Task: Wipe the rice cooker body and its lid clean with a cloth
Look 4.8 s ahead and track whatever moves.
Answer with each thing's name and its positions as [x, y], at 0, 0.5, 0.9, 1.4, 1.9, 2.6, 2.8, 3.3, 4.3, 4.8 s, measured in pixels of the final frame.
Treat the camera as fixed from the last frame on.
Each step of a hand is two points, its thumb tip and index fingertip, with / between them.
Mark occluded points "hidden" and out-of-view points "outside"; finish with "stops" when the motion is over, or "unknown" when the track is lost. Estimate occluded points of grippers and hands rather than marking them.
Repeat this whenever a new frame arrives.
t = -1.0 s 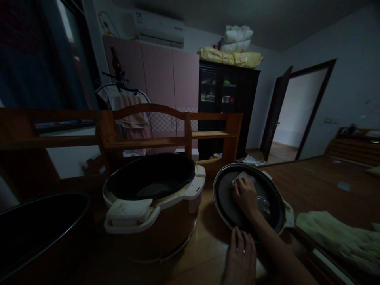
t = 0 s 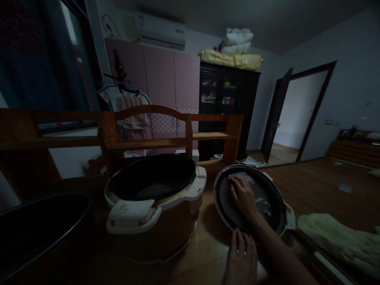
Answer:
small white wiping cloth: [240, 180] [236, 185] [244, 182] [237, 183] [248, 187] [256, 195] [256, 187] [252, 191] [251, 185] [251, 185]
right hand: [233, 187]/[229, 178] [229, 193]/[226, 192] [238, 186]/[235, 178] [232, 191]/[228, 189] [246, 195]/[242, 190] [255, 195]/[254, 199] [254, 194]/[251, 187] [250, 194]/[247, 191] [250, 195]/[244, 185] [250, 196]/[245, 185]

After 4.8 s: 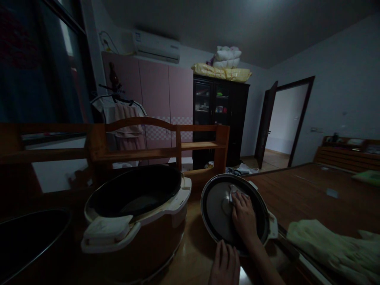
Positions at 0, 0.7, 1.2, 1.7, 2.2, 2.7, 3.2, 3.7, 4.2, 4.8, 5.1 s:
small white wiping cloth: [237, 194] [237, 199] [213, 205] [217, 218] [241, 222] [242, 205] [239, 218] [240, 207] [239, 227] [216, 216] [219, 194]
left hand: [240, 264]/[235, 249] [241, 271]/[237, 251] outside/[239, 259] outside/[241, 259] outside/[240, 252] outside/[240, 252] outside/[239, 254] outside/[241, 255] outside/[241, 253] outside/[241, 259] outside/[238, 253]
right hand: [237, 206]/[232, 195] [238, 204]/[235, 196] [218, 219]/[207, 206] [225, 229]/[212, 220] [244, 241]/[234, 223] [242, 220]/[238, 205] [241, 234]/[235, 218] [243, 222]/[238, 208] [245, 246]/[236, 229] [224, 236]/[210, 220] [224, 211]/[217, 194]

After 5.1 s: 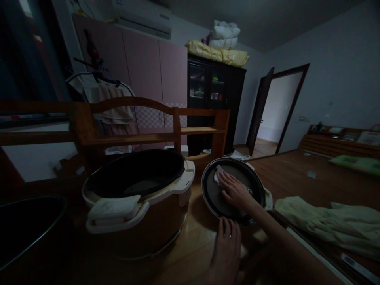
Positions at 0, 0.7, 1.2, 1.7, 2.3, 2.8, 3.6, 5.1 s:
small white wiping cloth: [220, 176] [242, 184] [240, 195] [235, 205] [218, 174] [236, 175] [239, 179] [211, 193]
left hand: [249, 270]/[238, 225] [250, 266]/[239, 225] [246, 257]/[238, 227] [248, 267]/[240, 227] stops
right hand: [225, 191]/[217, 176] [238, 196]/[238, 185] [237, 208]/[235, 197] [238, 222]/[231, 211] [218, 188]/[213, 175] [231, 186]/[232, 175] [239, 192]/[236, 181] [214, 207]/[206, 198]

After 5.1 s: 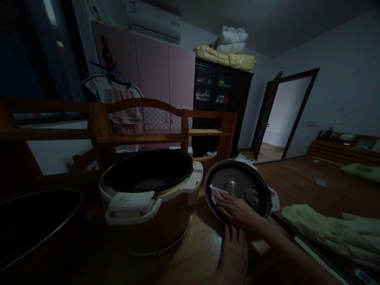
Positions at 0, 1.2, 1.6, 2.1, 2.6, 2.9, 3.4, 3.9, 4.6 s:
small white wiping cloth: [217, 195] [228, 195] [231, 198] [240, 205] [244, 209] [244, 207] [244, 209] [237, 209] [224, 205]
left hand: [255, 275]/[244, 236] [253, 272]/[247, 235] [256, 270]/[245, 235] [256, 269]/[246, 230] [256, 273]/[245, 231] [255, 272]/[246, 228] [254, 274]/[245, 230] stops
right hand: [221, 209]/[212, 199] [229, 209]/[223, 198] [233, 212]/[225, 203] [244, 218]/[235, 212] [247, 218]/[242, 218] [248, 220]/[241, 217] [248, 220]/[244, 219] [247, 220]/[235, 211] [232, 214]/[221, 206]

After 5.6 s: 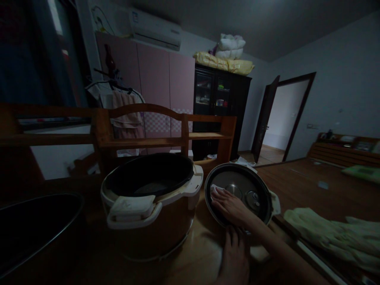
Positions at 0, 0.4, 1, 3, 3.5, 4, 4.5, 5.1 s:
small white wiping cloth: [217, 192] [220, 184] [236, 177] hidden [239, 180] [228, 179] [222, 184] [220, 188]
left hand: [248, 254]/[247, 233] [250, 253]/[246, 234] [250, 257]/[246, 232] [250, 249]/[245, 231] [253, 259]/[246, 232] [249, 253]/[245, 232] [254, 260]/[246, 235] [258, 276]/[246, 236]
right hand: [214, 205]/[209, 197] [215, 194]/[213, 184] [236, 186]/[231, 179] unknown

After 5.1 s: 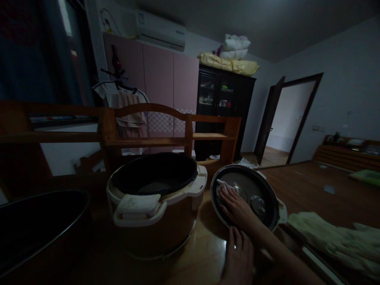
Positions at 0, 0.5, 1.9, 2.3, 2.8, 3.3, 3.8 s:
small white wiping cloth: [223, 189] [224, 189] [221, 194] [222, 193] [226, 188] [229, 186] [232, 192]
left hand: [261, 280]/[249, 239] [256, 262]/[249, 238] [260, 281]/[248, 240] [258, 268]/[248, 239] [258, 265]/[248, 239] [257, 263]/[249, 239] [258, 266]/[249, 241]
right hand: [224, 205]/[217, 191] [224, 205]/[218, 191] [223, 208]/[215, 197] [224, 208]/[216, 197] [225, 205]/[221, 190] [228, 203]/[225, 189] [240, 206]/[229, 196]

